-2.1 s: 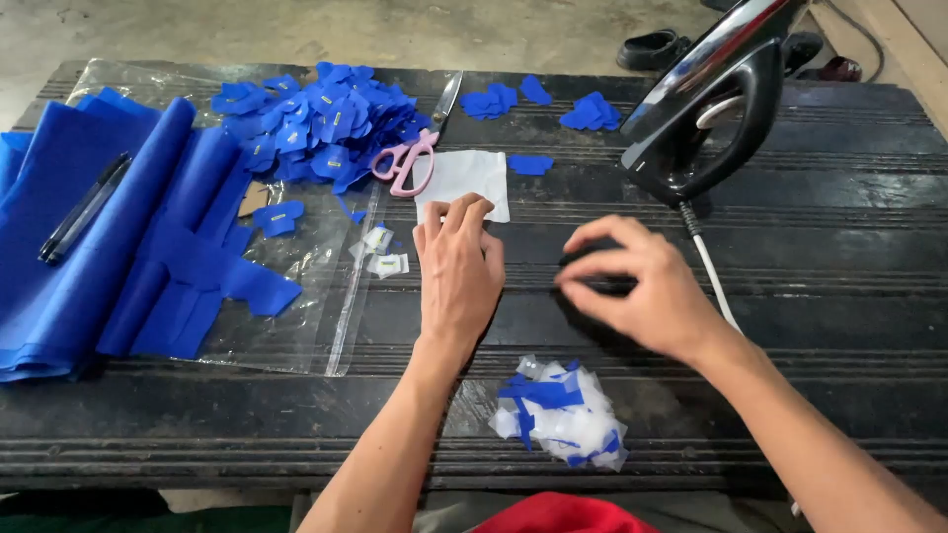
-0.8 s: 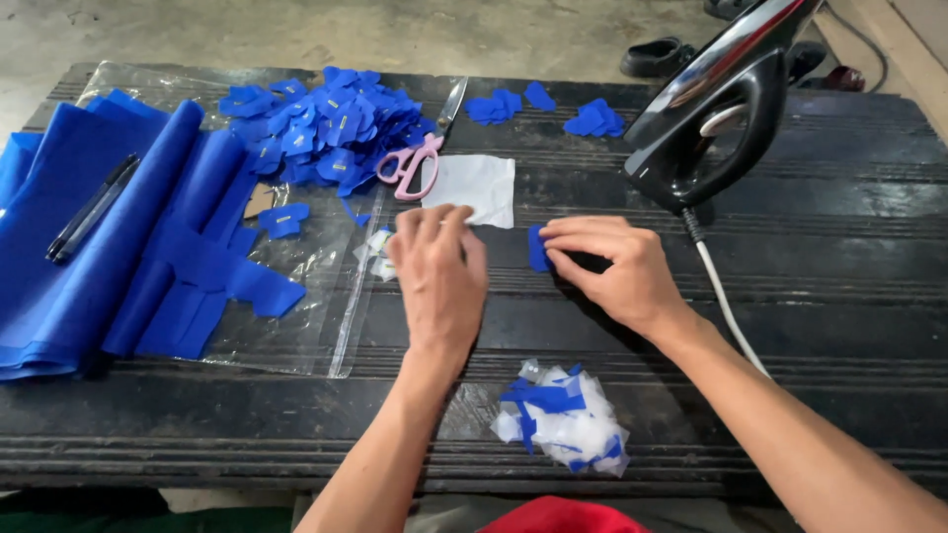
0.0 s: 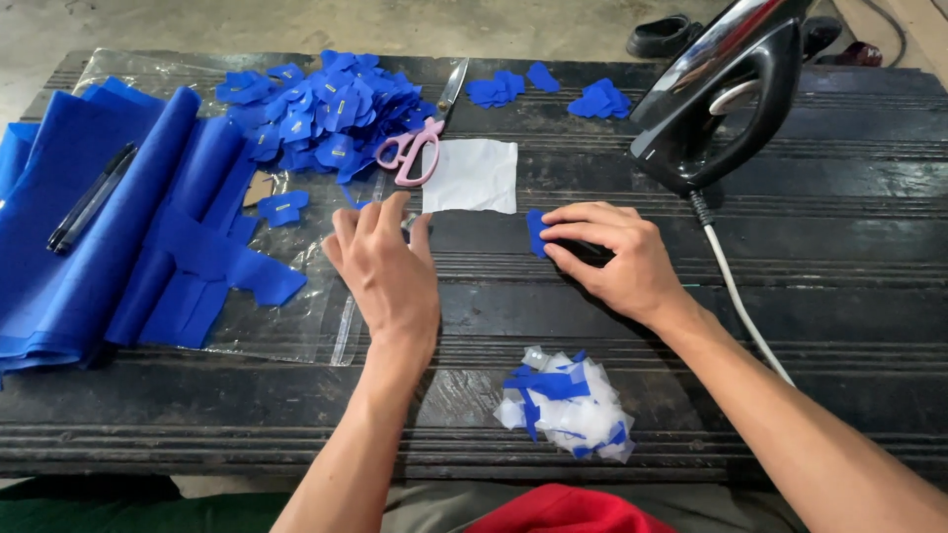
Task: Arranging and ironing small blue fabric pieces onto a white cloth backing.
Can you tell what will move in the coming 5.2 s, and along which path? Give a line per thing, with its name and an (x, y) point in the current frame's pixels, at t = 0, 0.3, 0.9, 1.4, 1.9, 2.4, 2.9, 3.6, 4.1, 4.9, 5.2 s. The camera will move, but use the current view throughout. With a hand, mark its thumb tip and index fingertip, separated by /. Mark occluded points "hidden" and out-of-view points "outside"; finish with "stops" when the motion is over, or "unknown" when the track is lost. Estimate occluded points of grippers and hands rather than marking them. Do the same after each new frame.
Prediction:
small clear label transfer film: hidden hidden (541, 237) (545, 233) (550, 217) (564, 207) (565, 207) (563, 222) (562, 222) (557, 223) (548, 229)
left hand: (425, 220)/(405, 199) (517, 231)/(497, 189) (547, 247)/(531, 196) (553, 241)/(543, 197) (547, 225)/(542, 186) (543, 224)/(535, 185) (558, 213)/(565, 184) (554, 230)/(555, 224) (555, 231)/(557, 222) (546, 247)/(535, 216) (539, 251)/(536, 218)
right hand: (547, 245)/(545, 238) (543, 246)/(542, 238) (553, 231)/(550, 232) (554, 226)/(558, 230) (559, 218)/(563, 226) (573, 207)/(576, 218) (575, 208)/(576, 215) (566, 216)/(572, 210) (559, 230)/(568, 229) (561, 232)/(558, 223) (555, 238)/(552, 229)

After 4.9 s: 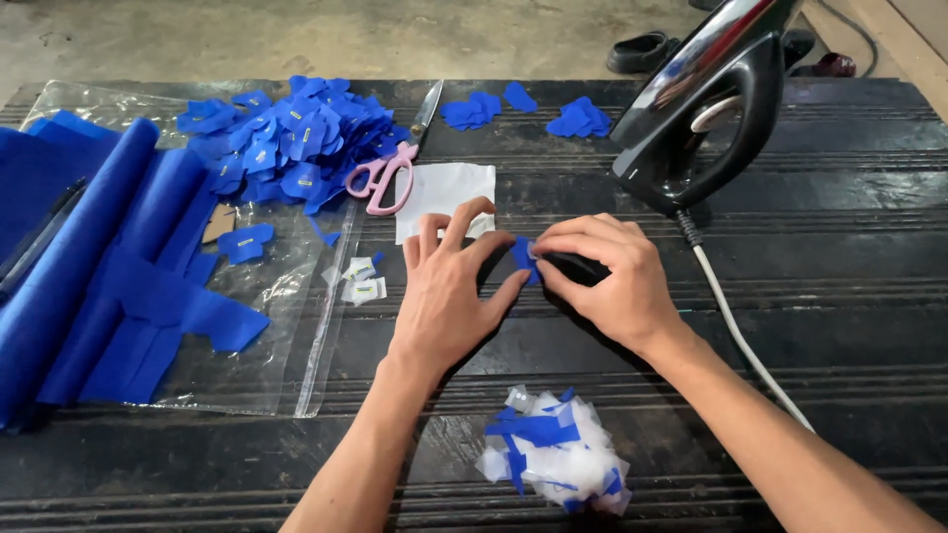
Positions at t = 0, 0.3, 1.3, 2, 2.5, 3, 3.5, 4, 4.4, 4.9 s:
white square cloth: (446, 201) (446, 201) (446, 201) (446, 201) (446, 201) (443, 209) (444, 215) (444, 217) (502, 241) (513, 256)
left hand: (522, 278)/(510, 245) (516, 282)/(512, 247) (513, 282)/(509, 246) (513, 280)/(510, 244) (512, 281)/(509, 245) (463, 246)/(455, 220) (473, 248)/(464, 247) (458, 236)/(460, 232) (511, 269)/(520, 259) (478, 250)/(468, 246)
right hand: (538, 260)/(535, 252) (532, 267)/(528, 258) (528, 267)/(523, 245) (527, 267)/(525, 244) (530, 266)/(528, 241) (531, 266)/(528, 240) (532, 267)/(529, 242) (534, 253)/(528, 232) (566, 236)/(536, 220) (566, 250)/(547, 254)

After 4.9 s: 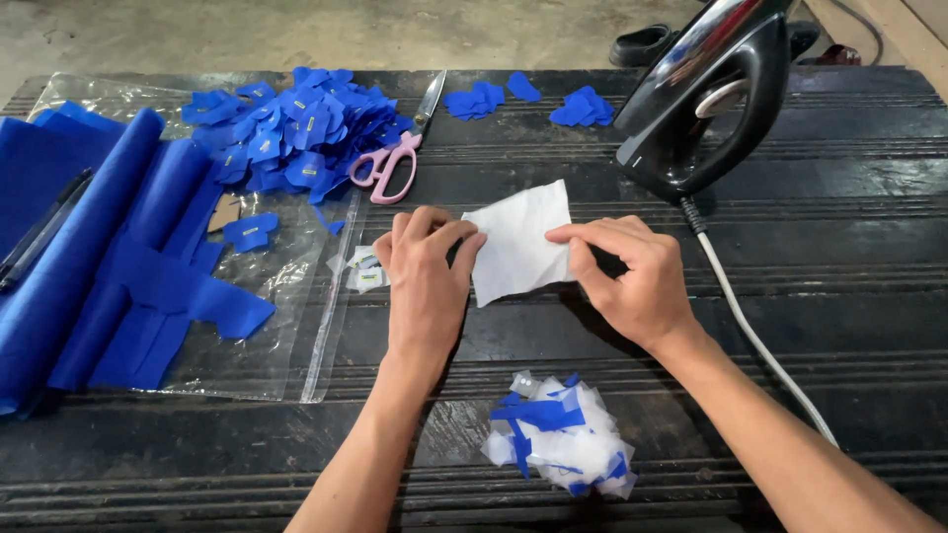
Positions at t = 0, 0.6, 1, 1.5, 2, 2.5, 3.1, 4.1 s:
black and chrome electric iron: (707, 96) (707, 96) (707, 96) (710, 86) (648, 112) (641, 235) (669, 274) (659, 270)
right hand: (572, 235)/(552, 239) (558, 247)/(554, 240) (638, 188)/(625, 177) (725, 99)/(745, 102) (642, 77)/(673, 92) (624, 189)/(660, 192) (620, 249)/(668, 211) (616, 249)/(662, 209)

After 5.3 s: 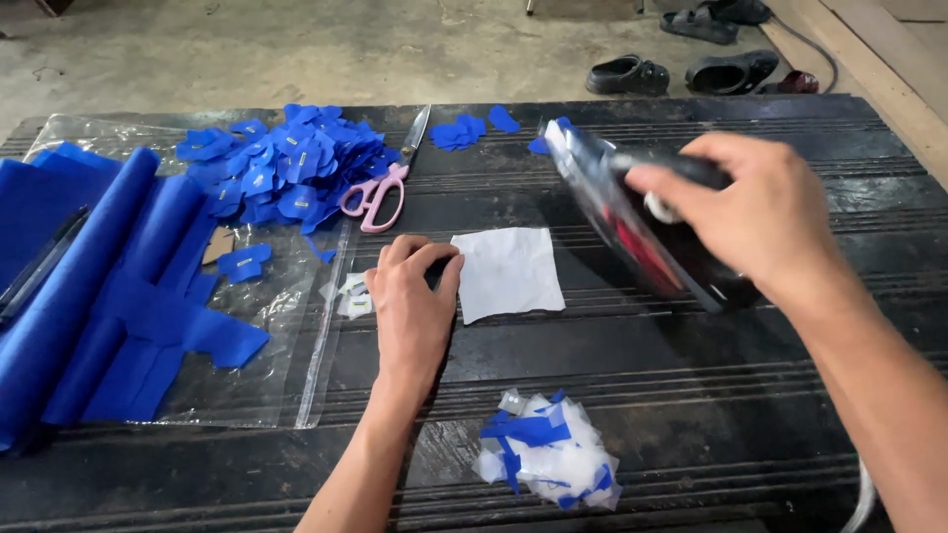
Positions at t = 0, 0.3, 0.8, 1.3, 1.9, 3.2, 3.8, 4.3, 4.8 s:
white square cloth: (508, 274) (506, 273) (503, 270) (506, 267) (501, 252) (499, 248) (496, 239) stops
black and chrome electric iron: (652, 218) (663, 125) (663, 112) (662, 114) stops
left hand: (459, 261)/(460, 260) (455, 260)/(456, 253) (544, 330)/(524, 267) (528, 308)/(518, 283) (494, 267)/(497, 268) (478, 249)/(483, 244) (481, 253)/(485, 242) (472, 246)/(476, 237) (465, 243)/(469, 233)
right hand: (636, 174)/(668, 197) (692, 98)/(722, 120) (699, 101)/(708, 123) (696, 99)/(699, 132) (549, 268)/(538, 267) (516, 287)/(517, 286) (513, 289)/(506, 254) (516, 280)/(511, 278) (517, 280)/(515, 280)

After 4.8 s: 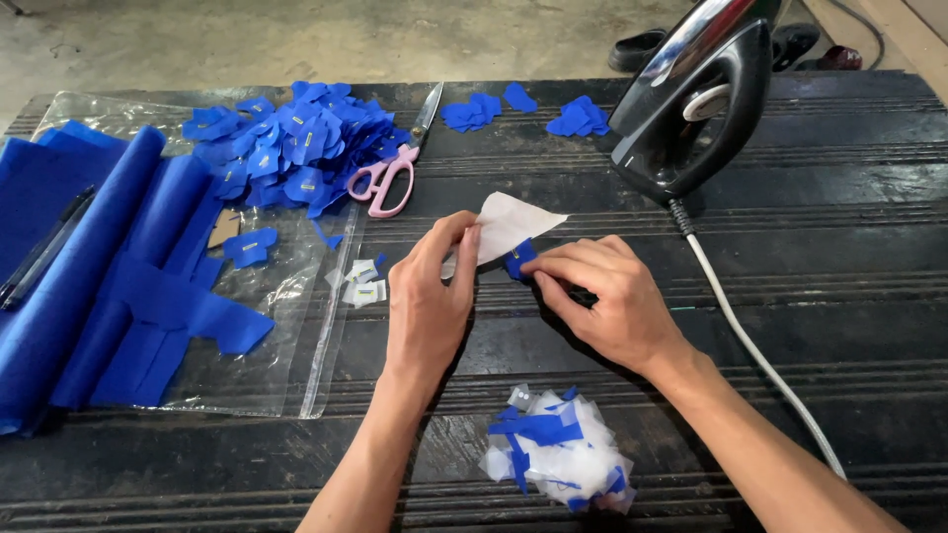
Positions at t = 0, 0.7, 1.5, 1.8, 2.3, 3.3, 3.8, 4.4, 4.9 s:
small clear label transfer film: hidden (521, 262) (522, 267) (523, 266) (520, 269) (536, 355) (540, 379) (546, 386) (546, 386)
white square cloth: (508, 227) (483, 213) (441, 204) stops
left hand: (475, 231)/(480, 220) (457, 227)/(462, 213) (445, 254)/(448, 232) (522, 281)/(516, 248) (520, 287)/(514, 261) (510, 272)/(507, 264) (510, 265)/(508, 254) (511, 267)/(513, 248) (505, 274)/(492, 194)
right hand: (531, 272)/(528, 272) (531, 271)/(529, 273) (532, 274)/(530, 275) (535, 263)/(537, 255) (530, 271)/(530, 262) (538, 351)/(544, 352) (548, 381)/(547, 376) (527, 238)/(523, 196) (528, 246)/(538, 203)

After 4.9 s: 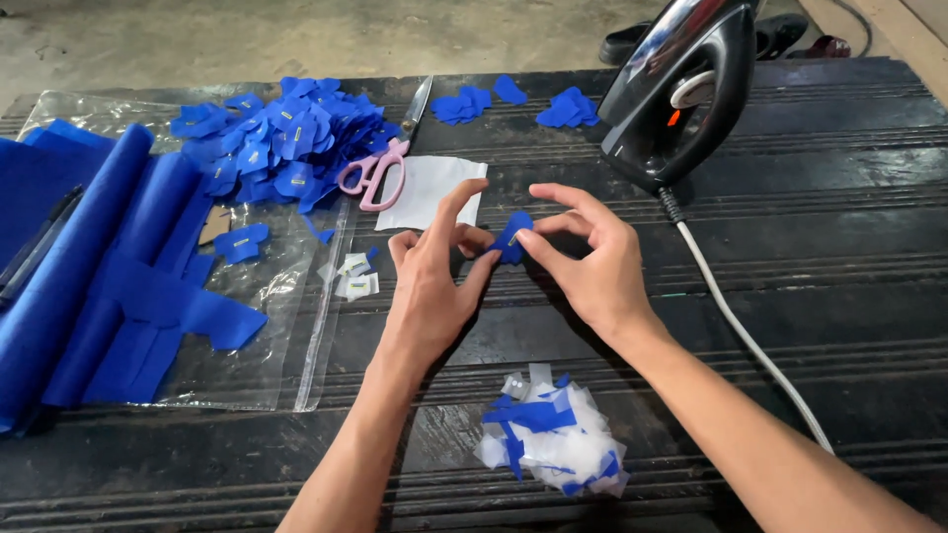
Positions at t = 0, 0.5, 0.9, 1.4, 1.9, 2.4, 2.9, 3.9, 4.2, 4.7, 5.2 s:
small blue shirt-shaped fabric piece: (511, 238) (513, 241) (509, 238) (291, 103) hidden hidden hidden hidden hidden hidden hidden
small bunch of blue fabric cutouts: (567, 110) (567, 110) (567, 110) (567, 110) (567, 110) (567, 110) (560, 110) (550, 114) (546, 115) (535, 122) (498, 163)
left hand: (497, 264)/(482, 184) (490, 249)/(471, 184) (489, 245)/(468, 194) (282, 126)/(273, 119) (421, 183)/(426, 169) (477, 219)/(472, 211) (474, 219)/(468, 214) (471, 218)/(467, 212) stops
right hand: (519, 235)/(528, 192) (524, 228)/(530, 203) (518, 234)/(525, 205) (533, 232)/(524, 213) (519, 233)/(508, 222) (494, 158)/(515, 122) (494, 147)/(525, 125) (487, 134)/(519, 115) (490, 130)/(535, 116) (482, 124)/(530, 104) (534, 152)/(513, 140)

